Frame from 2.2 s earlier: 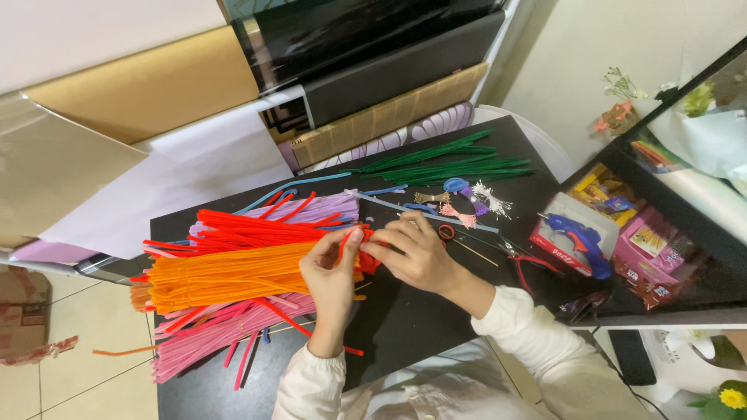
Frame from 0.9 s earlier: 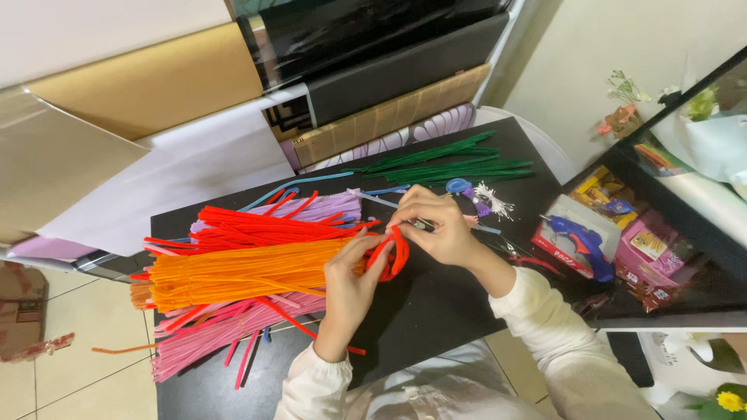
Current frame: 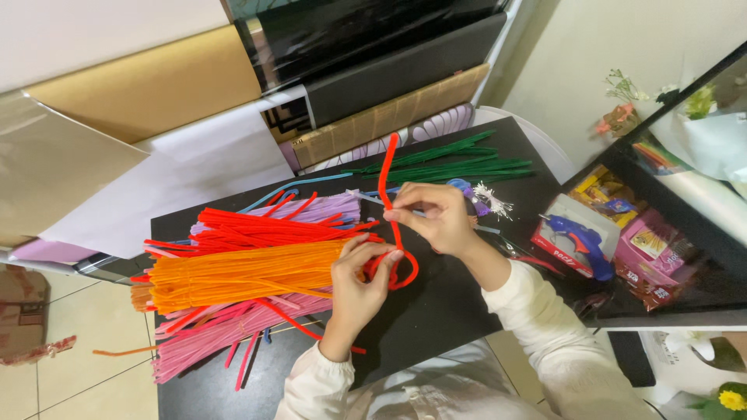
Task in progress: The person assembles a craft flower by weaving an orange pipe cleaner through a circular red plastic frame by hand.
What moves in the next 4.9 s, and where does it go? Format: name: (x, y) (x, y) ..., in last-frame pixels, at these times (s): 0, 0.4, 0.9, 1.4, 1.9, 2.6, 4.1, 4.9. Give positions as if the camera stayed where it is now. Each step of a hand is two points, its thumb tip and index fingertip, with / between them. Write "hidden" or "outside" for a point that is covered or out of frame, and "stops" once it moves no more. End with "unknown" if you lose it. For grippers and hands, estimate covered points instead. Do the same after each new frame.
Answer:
red pipe cleaner loop with woven tail: (393, 264) (390, 255) (390, 250) (378, 247) (371, 247) (376, 249) (383, 226) (387, 215)
left hand: (400, 253)/(398, 250) (392, 251)/(391, 248) (395, 251)/(390, 245) (378, 246)/(374, 247) (357, 232)/(349, 232) (365, 230)/(359, 230) (384, 242)/(371, 215) (386, 238)/(388, 238)
right hand: (383, 215)/(390, 212) (368, 208)/(370, 203) (375, 203)/(373, 196) (370, 230)/(362, 226) (388, 246)/(384, 245) (389, 223)/(388, 219) (393, 251)/(388, 252) (414, 220)/(418, 216)

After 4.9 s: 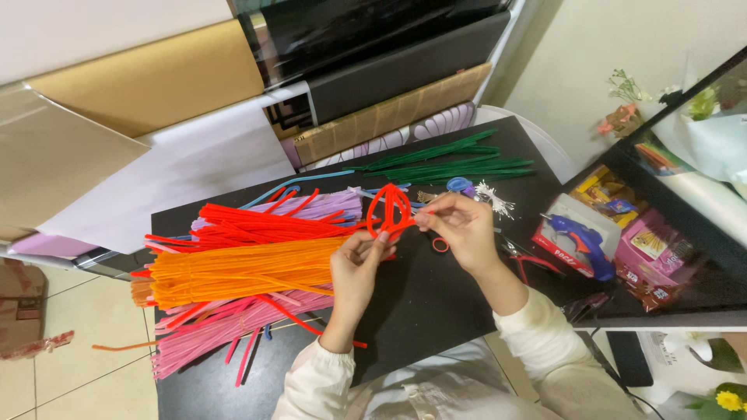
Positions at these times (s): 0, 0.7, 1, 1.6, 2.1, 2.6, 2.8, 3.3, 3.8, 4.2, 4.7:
red pipe cleaner loop with woven tail: (389, 212) (376, 230) (381, 236) (386, 237) (388, 239) (386, 245) (388, 251) (388, 252) (395, 255) stops
right hand: (417, 218)/(421, 213) (414, 253)/(410, 252) (400, 278)/(397, 267) (398, 264)/(392, 261) (407, 265)/(396, 265) (405, 271)/(397, 271) (404, 274)/(396, 275) (401, 278)/(391, 277) (401, 253)/(400, 234) (386, 258)/(389, 241) (385, 269)/(390, 259)

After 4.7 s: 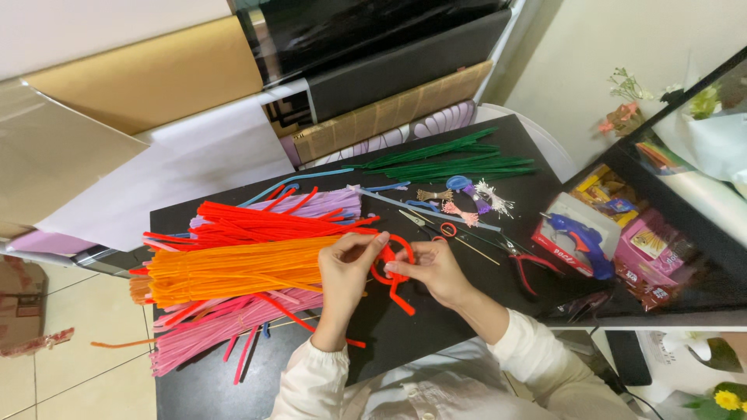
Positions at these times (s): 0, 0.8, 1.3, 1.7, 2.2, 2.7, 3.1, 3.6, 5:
left hand: (393, 240)/(389, 240) (403, 251)/(388, 236) (397, 239)/(392, 240) (390, 235)/(388, 238) (384, 232)/(381, 226) (394, 243)/(393, 239) (394, 241)/(392, 238) (388, 236)/(386, 235) (394, 245)/(390, 231)
right hand: (383, 268)/(388, 258) (387, 261)/(393, 252) (383, 263)/(390, 258) (387, 266)/(394, 262) (385, 271)/(392, 266) (383, 256)/(387, 249) (385, 267)/(391, 264) (385, 278)/(390, 275) (396, 257)/(396, 263)

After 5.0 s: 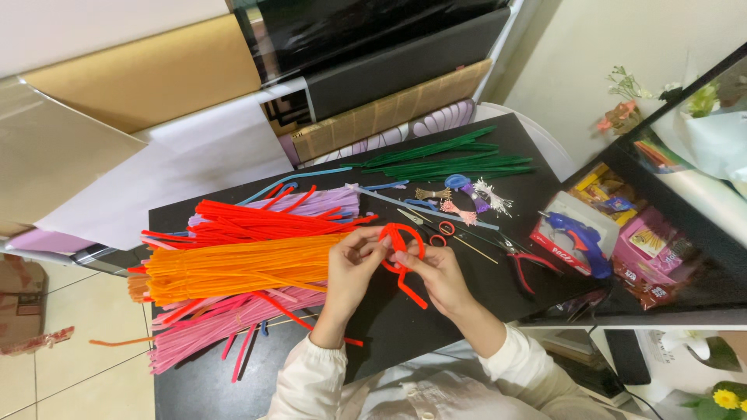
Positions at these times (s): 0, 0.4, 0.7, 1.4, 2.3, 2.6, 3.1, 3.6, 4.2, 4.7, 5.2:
red pipe cleaner loop with woven tail: (400, 247) (399, 247) (398, 249) (395, 253) (397, 258) (396, 253) (393, 246) (391, 249) (386, 248) (390, 242) (384, 237)
left hand: (391, 242)/(388, 229) (391, 241)/(386, 224) (391, 242)/(384, 228) (391, 237)/(387, 226) (395, 244)/(388, 230) (394, 241)/(388, 226) (402, 246)/(390, 228) (400, 249)/(381, 227) (395, 247)/(372, 223) (391, 242)/(385, 227) (383, 237)/(377, 221)
right hand: (394, 255)/(394, 261) (391, 255)/(393, 264) (389, 258)/(391, 265) (394, 246)/(392, 241) (398, 244)/(399, 233) (397, 241)/(409, 228) (398, 233)/(420, 222) (394, 239)/(410, 213) (393, 237)/(417, 213) (396, 229)/(401, 217) (397, 288)/(388, 266)

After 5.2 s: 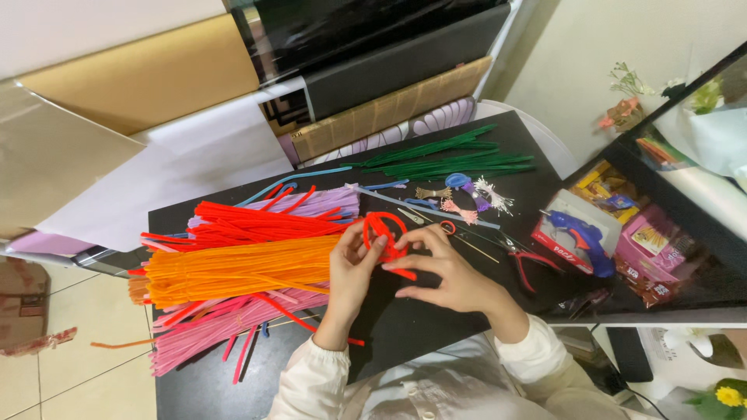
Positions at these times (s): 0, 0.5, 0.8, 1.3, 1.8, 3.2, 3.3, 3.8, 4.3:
red pipe cleaner loop with woven tail: (385, 237) (390, 235) (394, 237) (398, 238) (397, 246) (396, 262) (396, 260) (400, 270) (406, 266)
left hand: (385, 237)/(378, 220) (395, 244)/(384, 226) (397, 246)/(391, 233) (409, 251)/(401, 236) (407, 253)/(397, 247) (412, 253)/(405, 251) (412, 254)/(405, 249) (404, 252)/(398, 246) (412, 259)/(404, 243)
right hand: (399, 289)/(389, 267) (403, 269)/(399, 268) (408, 262)/(409, 256) (410, 230)/(412, 209) (411, 235)/(410, 222) (396, 238)/(393, 224) (396, 237)/(393, 224) (399, 239)/(398, 228) (403, 237)/(414, 230)

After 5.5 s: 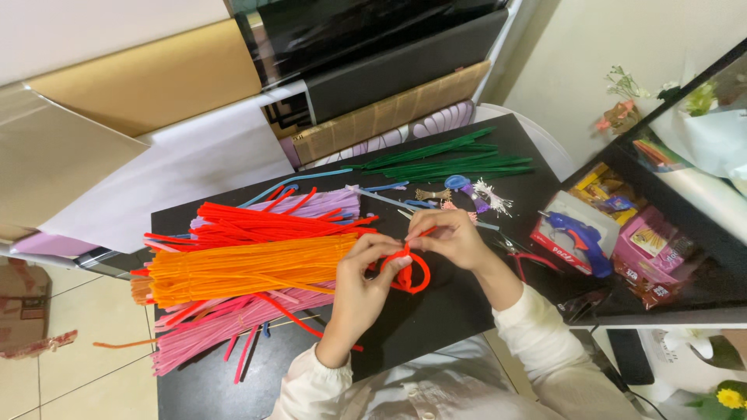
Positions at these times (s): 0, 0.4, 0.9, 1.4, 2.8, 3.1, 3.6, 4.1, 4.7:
red pipe cleaner loop with woven tail: (406, 271) (411, 265) (404, 266) (389, 258) (378, 247) (382, 251) (383, 253) (386, 254) (389, 257)
left hand: (407, 258)/(408, 254) (410, 261)/(413, 257) (410, 258)/(411, 251) (383, 240)/(379, 235) (386, 241)/(378, 218) (395, 245)/(390, 235) (396, 242)/(394, 239) (398, 239)/(391, 231) (396, 238)/(388, 230)
right hand: (404, 246)/(410, 242) (416, 251)/(419, 252) (409, 250)/(406, 252) (407, 261)/(409, 255) (400, 235)/(401, 234) (404, 227)/(404, 226) (396, 218)/(398, 218) (396, 223)/(384, 221) (388, 253)/(390, 240)

